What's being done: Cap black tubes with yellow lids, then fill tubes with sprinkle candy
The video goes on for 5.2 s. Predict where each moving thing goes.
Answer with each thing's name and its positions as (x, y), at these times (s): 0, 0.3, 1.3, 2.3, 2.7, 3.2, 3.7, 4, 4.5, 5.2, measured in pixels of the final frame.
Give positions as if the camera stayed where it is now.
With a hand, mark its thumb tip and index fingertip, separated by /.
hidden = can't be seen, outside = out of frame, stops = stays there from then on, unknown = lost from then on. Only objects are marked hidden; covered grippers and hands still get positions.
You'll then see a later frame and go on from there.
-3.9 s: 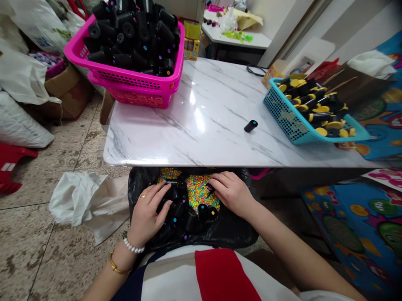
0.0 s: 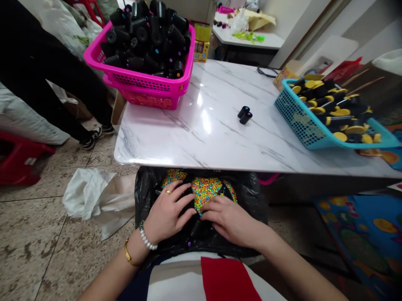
black tube with blue dot: hidden (214, 191) hidden (218, 192) (216, 197) (210, 204) (246, 161) (258, 127) (253, 123) (253, 123)
left hand: (191, 208)/(194, 194) (190, 204)/(189, 191) (186, 200)/(189, 188) (186, 200)/(189, 187) (186, 200)/(189, 187) (186, 200)/(188, 187) (184, 200)/(188, 187) (184, 200)/(189, 186) (184, 199)/(185, 190) (184, 200)/(187, 187)
right hand: (212, 220)/(202, 217) (216, 195)/(211, 188) (208, 193)/(200, 188) (225, 194)/(214, 187) (219, 200)/(212, 190) (212, 208)/(205, 199) (246, 166)/(247, 156) (256, 129)/(260, 124) (195, 185)/(187, 181) (212, 196)/(202, 188)

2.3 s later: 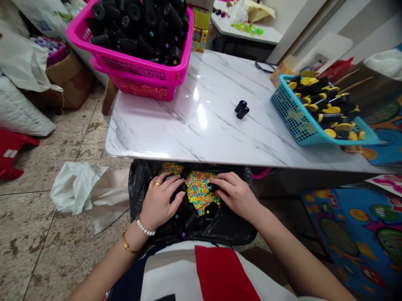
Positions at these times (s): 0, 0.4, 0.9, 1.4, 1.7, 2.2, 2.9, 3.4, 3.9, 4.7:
black tube with blue dot: (214, 186) (211, 190) (205, 197) (242, 154) (254, 122) (250, 117) stops
black tube with teal dot: hidden hidden hidden hidden hidden hidden (202, 180) (195, 185) (205, 192) (247, 123)
right hand: (220, 187)/(210, 181) (214, 193)/(207, 183) (207, 201)/(201, 192) (241, 160)/(243, 150) (252, 124)/(256, 119) (191, 178)/(183, 174) (208, 189)/(197, 181) (199, 186)/(193, 179) (205, 197)/(200, 187) (249, 127)/(257, 121)

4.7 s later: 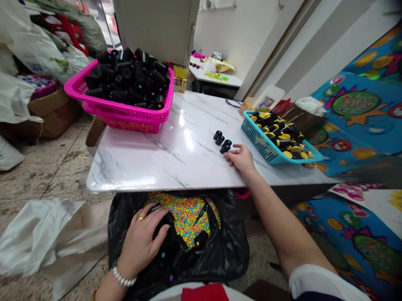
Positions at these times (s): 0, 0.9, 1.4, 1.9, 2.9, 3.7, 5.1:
black tube with purple dot: hidden hidden (180, 219) (200, 203) (229, 155) stops
black tube with purple dot: hidden hidden hidden hidden (173, 217) (182, 215) (222, 161)
left hand: (165, 224)/(170, 208) (159, 222)/(160, 203) (160, 223)/(164, 206) (162, 222)/(161, 202) (173, 234)/(176, 225) (163, 219)/(163, 209) (179, 229)/(176, 213)
right hand: (227, 152)/(233, 147) (177, 217)/(167, 212) (185, 220)/(179, 216) (201, 207)/(198, 194) (177, 217)/(176, 206) (189, 216)/(181, 213) (192, 215)/(183, 208)

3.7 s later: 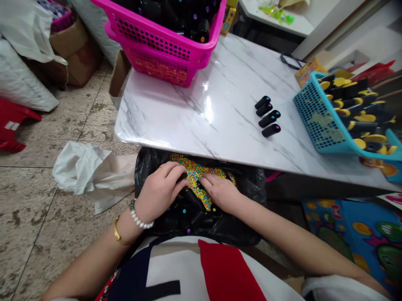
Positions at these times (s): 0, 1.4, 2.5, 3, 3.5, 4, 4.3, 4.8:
black tube with purple dot: (201, 184) (262, 137) stops
black tube with magenta dot: hidden (210, 183) (240, 138) stops
black tube with yellow dot: hidden hidden (195, 181) (200, 183) (217, 182) (218, 188) (218, 184) (211, 189)
black tube with blue dot: hidden hidden hidden (181, 186) (192, 183) (188, 183) (192, 184) (187, 184)
left hand: (186, 183)/(187, 174) (200, 196)/(198, 181) (197, 188)/(196, 177) (185, 196)/(186, 178) (188, 189)/(193, 177) (187, 188)/(193, 179) (190, 189)/(195, 179) (188, 189)/(190, 179)
right hand: (209, 186)/(200, 182) (212, 186)/(204, 178) (225, 167)/(227, 164) (206, 186)/(198, 180) (219, 185)/(210, 176) (215, 195)/(207, 185) (220, 187)/(210, 178) (212, 193)/(203, 185)

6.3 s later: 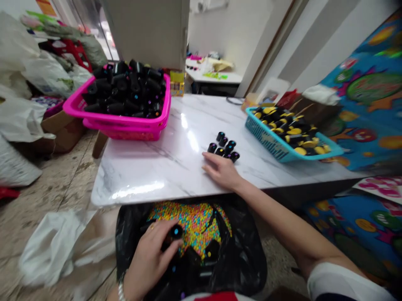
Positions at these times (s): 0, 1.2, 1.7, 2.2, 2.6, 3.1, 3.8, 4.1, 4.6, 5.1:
black tube with blue dot: (175, 232) (196, 227) (221, 164) stops
black tube with purple dot: hidden (166, 237) (163, 236) (186, 226) (195, 225) (184, 232) (189, 237) (200, 223) (230, 166) (230, 166)
black tube with pink dot: hidden hidden hidden hidden hidden hidden (163, 233) (163, 231) (169, 227) (187, 222)
left hand: (177, 240)/(178, 222) (166, 238)/(171, 230) (166, 239)/(167, 226) (181, 237)/(181, 222) (149, 241)/(160, 225) (160, 233)/(163, 219) (166, 236)/(170, 223) (165, 236)/(169, 224) (170, 235)/(171, 219) (174, 240)/(173, 216)
right hand: (205, 169)/(201, 157) (199, 233)/(192, 220) (222, 174)/(227, 171) (185, 232)/(182, 216) (201, 225)/(193, 219) (189, 234)/(181, 229) (195, 238)/(184, 234) (203, 228)/(197, 216) (233, 174)/(240, 163) (191, 226)/(183, 217)

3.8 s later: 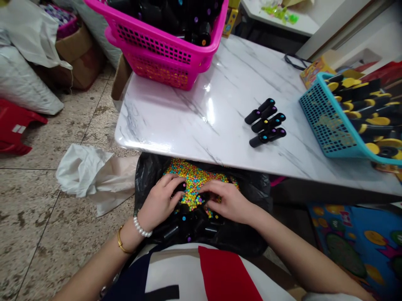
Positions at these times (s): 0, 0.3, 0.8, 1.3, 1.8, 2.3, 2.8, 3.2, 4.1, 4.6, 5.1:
black tube with purple dot: (203, 197) (223, 189) (271, 142) stops
black tube with pink dot: (180, 187) (181, 186) (189, 184) (206, 185) (208, 195) (253, 152) (252, 147) stops
black tube with blue dot: hidden hidden hidden hidden (174, 204) (178, 200) (196, 196) (211, 189) (202, 194) (248, 180) (269, 151)
black tube with green dot: hidden hidden hidden hidden hidden hidden hidden hidden (182, 194) (183, 194) (192, 194)
left hand: (182, 191)/(187, 181) (181, 190)/(186, 182) (188, 191)/(191, 178) (192, 197)/(195, 176) (168, 201)/(182, 193) (175, 201)/(184, 195) (198, 203)/(198, 188) (166, 201)/(175, 189) (185, 200)/(188, 187) (185, 201)/(188, 188) (199, 203)/(198, 188)
right hand: (209, 200)/(199, 193) (224, 195)/(220, 182) (271, 152)/(283, 142) (208, 189)/(202, 179) (207, 201)/(201, 190) (249, 159)/(257, 157) (206, 204)/(199, 190) (215, 190)/(211, 187) (207, 195)/(201, 192) (243, 185)/(244, 172) (254, 177)/(263, 163)

